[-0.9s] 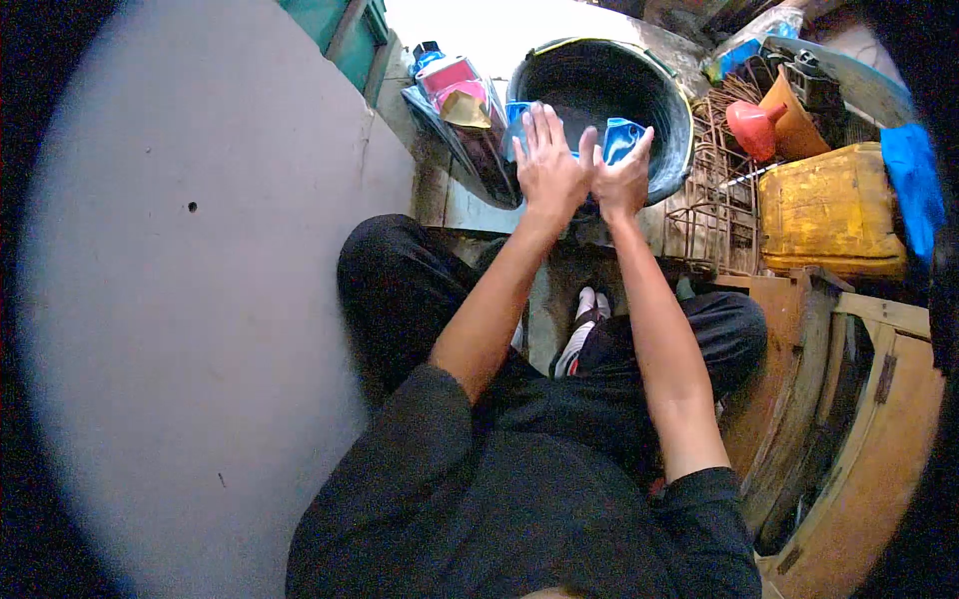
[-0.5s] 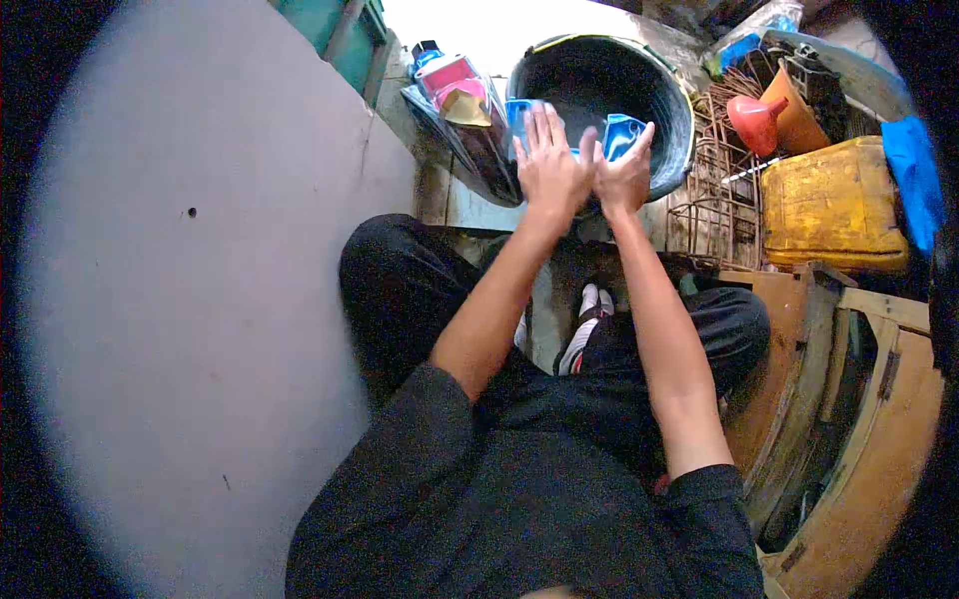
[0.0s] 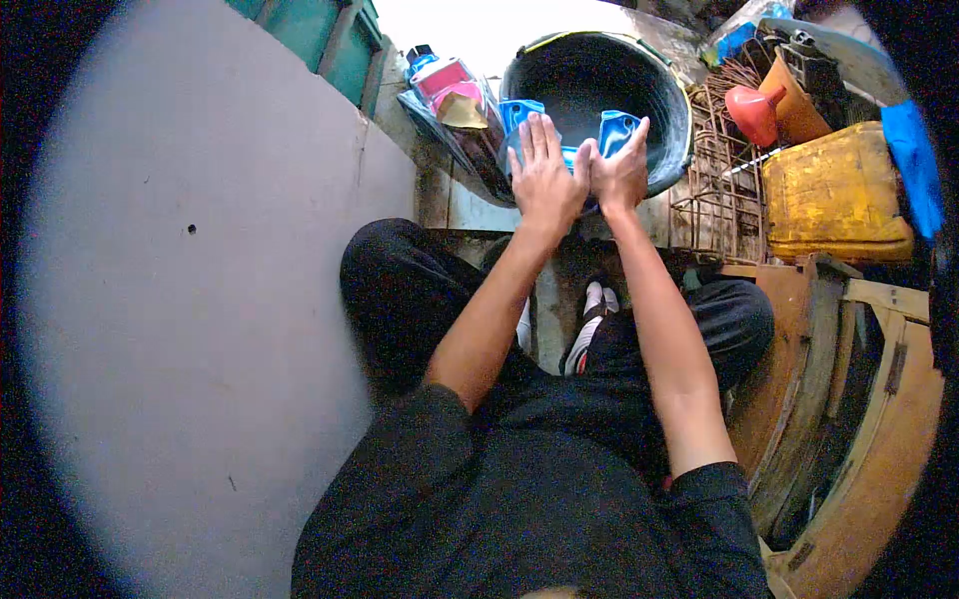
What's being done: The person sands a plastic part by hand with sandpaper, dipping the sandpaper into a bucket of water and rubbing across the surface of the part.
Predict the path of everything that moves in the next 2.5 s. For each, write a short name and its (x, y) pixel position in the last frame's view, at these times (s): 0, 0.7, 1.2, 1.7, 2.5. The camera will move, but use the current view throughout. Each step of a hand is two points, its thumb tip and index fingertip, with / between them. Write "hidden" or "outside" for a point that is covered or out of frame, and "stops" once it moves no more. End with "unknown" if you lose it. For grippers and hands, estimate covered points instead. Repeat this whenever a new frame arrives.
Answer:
left hand: (586, 145)/(538, 116) (582, 148)/(533, 119) (581, 131)/(540, 98) (584, 118)/(541, 89) (579, 113)/(532, 87)

